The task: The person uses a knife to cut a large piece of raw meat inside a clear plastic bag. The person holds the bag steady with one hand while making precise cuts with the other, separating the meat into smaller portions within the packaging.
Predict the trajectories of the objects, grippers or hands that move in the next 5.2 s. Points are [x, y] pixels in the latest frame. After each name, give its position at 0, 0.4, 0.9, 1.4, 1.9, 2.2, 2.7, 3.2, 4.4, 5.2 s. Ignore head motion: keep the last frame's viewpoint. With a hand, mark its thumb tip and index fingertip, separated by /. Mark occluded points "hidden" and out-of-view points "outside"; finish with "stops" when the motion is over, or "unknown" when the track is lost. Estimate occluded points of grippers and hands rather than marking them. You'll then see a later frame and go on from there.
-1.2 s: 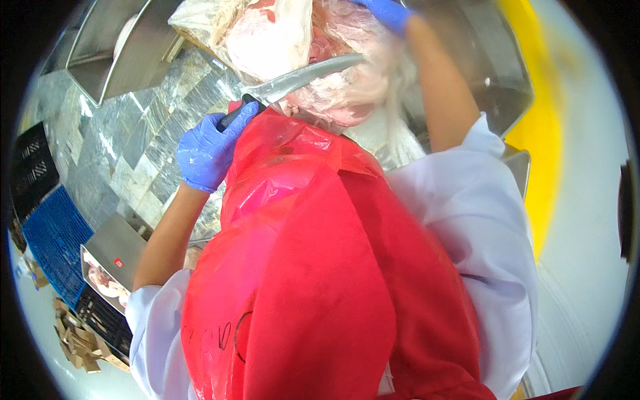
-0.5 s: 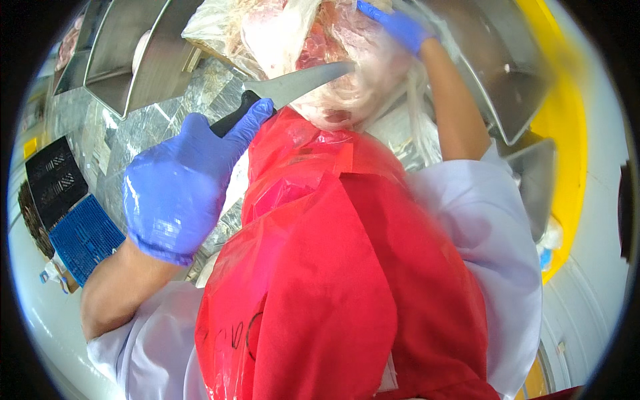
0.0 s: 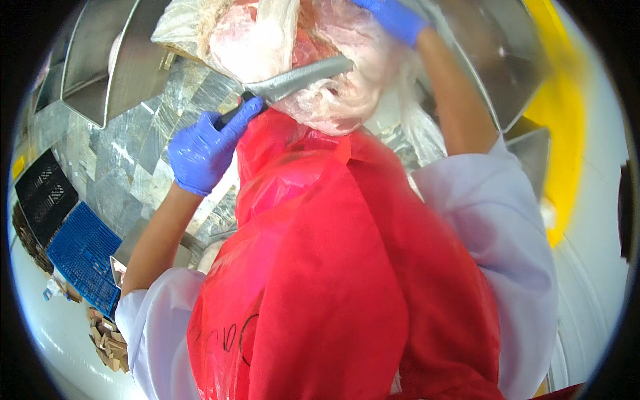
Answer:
black-handled butcher knife: [282, 85] [277, 75] [321, 39] [357, 36] [278, 62] [265, 71] [272, 62] [283, 68] [280, 78] [325, 40]
large raw meat piece in clear plastic: [298, 52] [296, 46] [292, 55] [282, 50] [273, 37] [280, 41] [293, 37] [293, 46] [286, 49] [305, 43]
left hand: [234, 127]/[257, 103] [228, 116]/[254, 87] [280, 40]/[273, 14] [329, 8]/outside [231, 105]/[242, 58] [208, 118]/[222, 72] [202, 103]/[229, 55] [196, 114]/[247, 56] [247, 124]/[251, 82] [258, 71]/[280, 18]
right hand: outside outside outside outside [348, 67]/[370, 70] [384, 94]/[386, 84] [386, 111]/[390, 104] [375, 93]/[375, 89] [385, 84]/[392, 72] [404, 69]/[402, 62]

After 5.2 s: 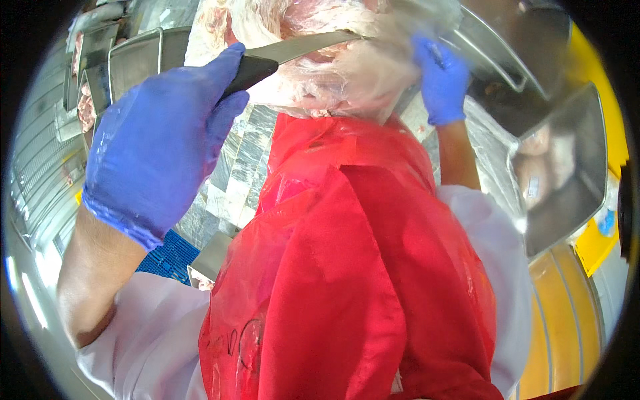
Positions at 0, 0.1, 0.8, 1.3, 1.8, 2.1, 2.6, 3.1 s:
black-handled butcher knife: [283, 51] [294, 44] [296, 67] [302, 55] [302, 58] [300, 56] [289, 52] [272, 33]
large raw meat piece in clear plastic: [310, 52] [307, 55] [313, 44] [316, 31] [308, 17] [315, 15] [314, 28] [306, 39]
left hand: [234, 99]/[238, 50] [240, 79]/[247, 33] [266, 115]/[261, 78] [271, 111]/[263, 68] [271, 113]/[263, 73] [272, 108]/[263, 65] [261, 109]/[250, 69] [207, 85]/[214, 53]
right hand: [415, 47]/[410, 40] [405, 58]/[400, 51] [420, 55]/[417, 48] [432, 22]/[432, 13] [369, 21]/[363, 25] [339, 59]/[328, 54] [443, 60]/[439, 61] [367, 39]/[385, 23]

